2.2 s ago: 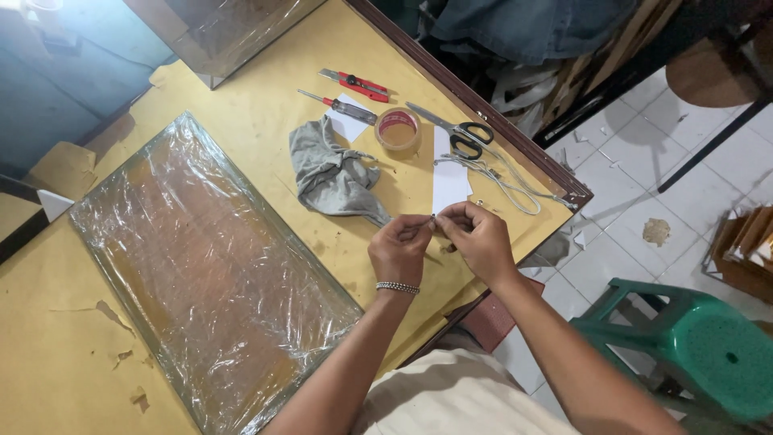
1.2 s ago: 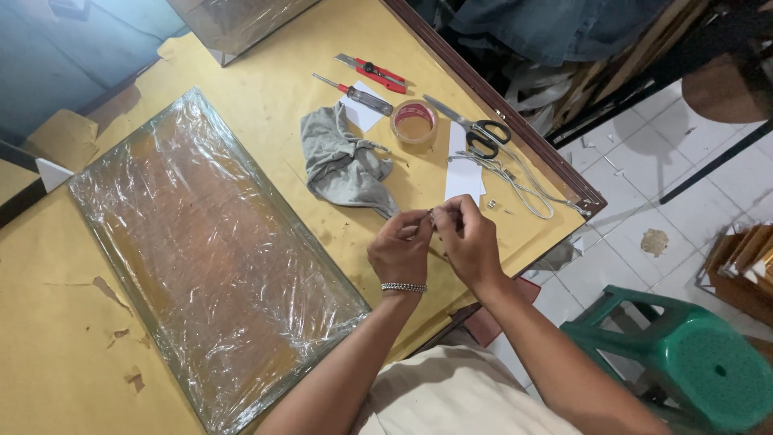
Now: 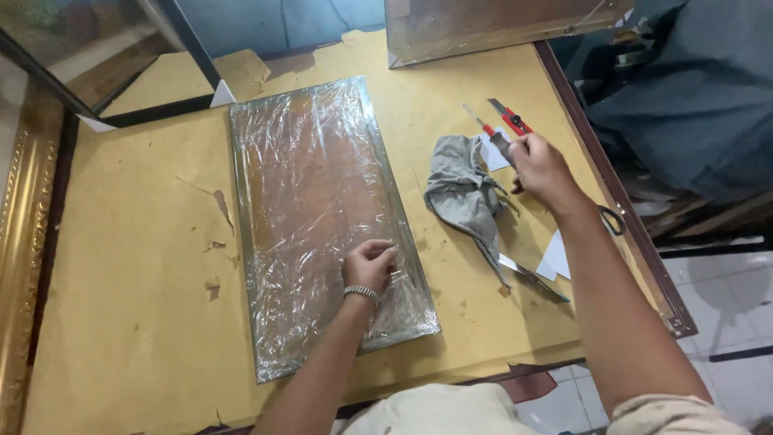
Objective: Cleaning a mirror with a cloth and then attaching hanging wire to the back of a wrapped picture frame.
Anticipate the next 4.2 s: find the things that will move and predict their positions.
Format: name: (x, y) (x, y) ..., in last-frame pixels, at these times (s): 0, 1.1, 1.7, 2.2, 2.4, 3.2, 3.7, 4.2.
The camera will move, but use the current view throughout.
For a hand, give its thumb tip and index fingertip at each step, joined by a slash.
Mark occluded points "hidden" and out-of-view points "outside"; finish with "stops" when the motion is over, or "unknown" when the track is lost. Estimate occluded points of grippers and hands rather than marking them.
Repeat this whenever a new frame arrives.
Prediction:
screwdriver with red and clear handle: (493, 134) (436, 241) (419, 231) (413, 222) stops
left hand: (396, 252)/(394, 245) (401, 248)/(403, 240) stops
right hand: (507, 146)/(509, 157) (445, 251)/(437, 235) (434, 230)/(418, 223) (421, 218)/(409, 217) (416, 217)/(408, 217) (404, 211)/(412, 216) (410, 208)/(416, 216) (412, 211)/(423, 211)

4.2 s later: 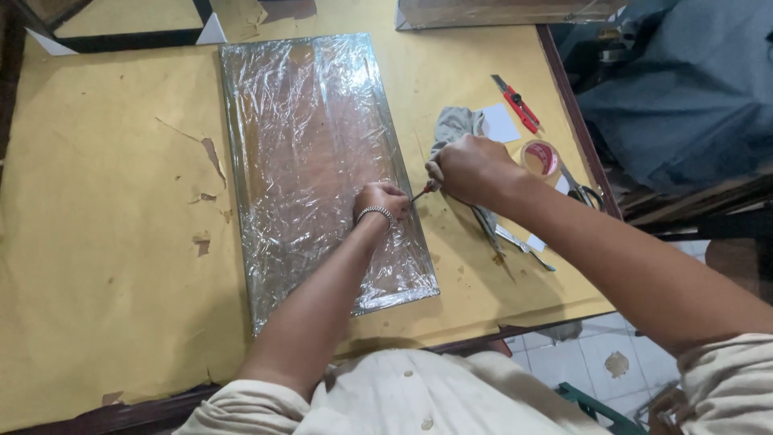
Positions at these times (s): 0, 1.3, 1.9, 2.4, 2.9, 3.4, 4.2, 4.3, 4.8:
right hand: (434, 172)/(442, 174) (443, 170)/(432, 176) (440, 155)/(442, 159) (450, 161)/(447, 155) (447, 167)/(439, 156) (443, 169)/(436, 160) (432, 165)/(434, 169) (432, 157)/(436, 155) (431, 157)/(441, 154)

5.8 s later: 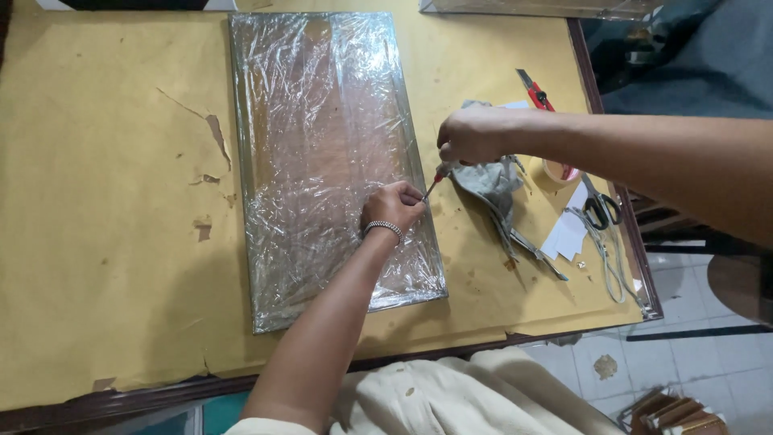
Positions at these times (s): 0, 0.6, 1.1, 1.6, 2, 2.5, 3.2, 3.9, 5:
screwdriver with red and clear handle: (441, 174) (445, 173) (445, 176) (504, 196) (598, 239) (606, 253) (614, 269) (434, 210) (379, 222)
small metal hanger with screw: (581, 263) (581, 263) (581, 263) (581, 263) hidden hidden hidden (404, 228) (356, 237)
left hand: (422, 205)/(423, 198) (422, 207)/(425, 200) (420, 207)/(422, 202) (423, 204)/(426, 199) (423, 202)/(426, 199) (544, 259)/(544, 252) (541, 275)/(541, 266) (408, 235)/(406, 226) (349, 251)/(351, 240)
right hand: (445, 150)/(450, 157) (452, 163)/(455, 162) (453, 164)/(449, 170) (527, 219)/(515, 226) (572, 255)/(572, 250) (605, 266)/(606, 268) (618, 283)/(618, 286) (412, 236)/(412, 227) (353, 245)/(357, 243)

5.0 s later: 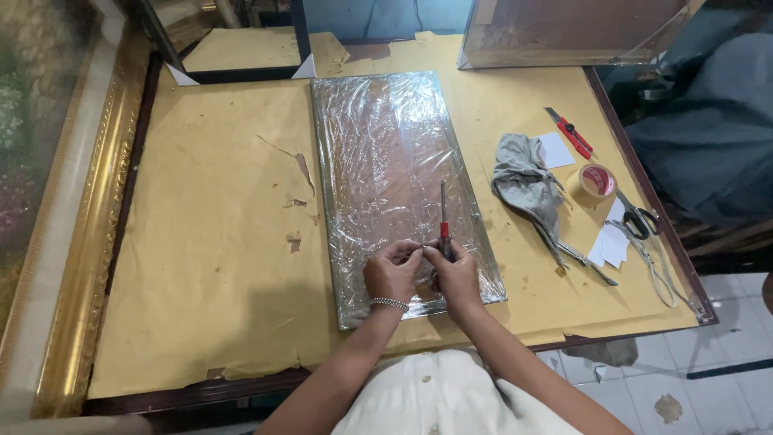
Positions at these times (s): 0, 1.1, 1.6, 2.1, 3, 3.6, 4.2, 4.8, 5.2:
screwdriver with red and clear handle: (444, 230) (434, 228) (436, 231) (440, 226) (439, 228) (446, 226) (413, 243) (357, 224) (349, 225)
small metal hanger with screw: (423, 247) (419, 243) (422, 248) (421, 246) (421, 244) (423, 248) (374, 233) (330, 221) (330, 224)
left hand: (420, 254)/(421, 246) (420, 252)/(417, 244) (418, 252)/(417, 243) (420, 253)/(417, 246) (419, 254)/(417, 246) (421, 257)/(420, 251) (327, 240)/(321, 239) (327, 231)/(325, 225) (325, 232)/(324, 225)
right hand: (424, 249)/(426, 249) (422, 243)/(421, 255) (423, 247)/(423, 255) (423, 246)/(430, 239) (426, 245)/(430, 237) (426, 245)/(431, 240) (403, 261)/(407, 255) (376, 236)/(366, 220) (366, 236)/(356, 221)

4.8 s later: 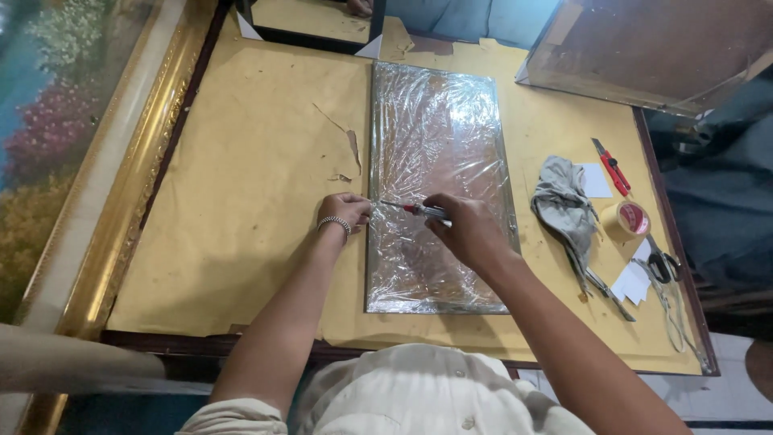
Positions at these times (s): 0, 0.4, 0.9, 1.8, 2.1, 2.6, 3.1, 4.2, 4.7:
screwdriver with red and clear handle: (414, 209) (405, 209) (396, 187) (385, 191) (385, 187) (378, 193) (391, 181) (384, 190) (381, 191)
right hand: (431, 225)/(424, 207) (421, 223)/(412, 206) (409, 199)/(400, 184) (395, 199)/(386, 195) (396, 191)/(386, 187) (383, 190)/(388, 189) (395, 181)/(395, 177) (388, 192)/(385, 189) (385, 193)/(383, 192)

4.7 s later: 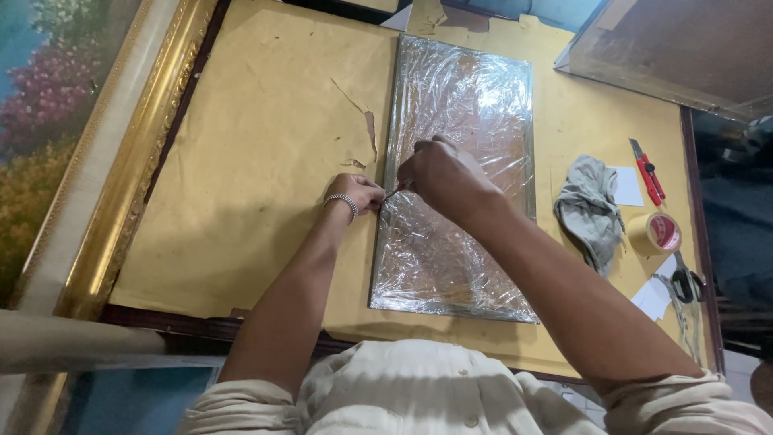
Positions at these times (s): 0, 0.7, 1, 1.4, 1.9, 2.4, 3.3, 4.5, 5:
right hand: (406, 189)/(404, 186) (401, 178)/(414, 180) (418, 187)/(404, 176) (415, 184)/(392, 164) (406, 175)/(389, 173) (412, 179)/(403, 178) (403, 176)/(424, 172) (410, 163)/(423, 167) (401, 177)/(395, 189)

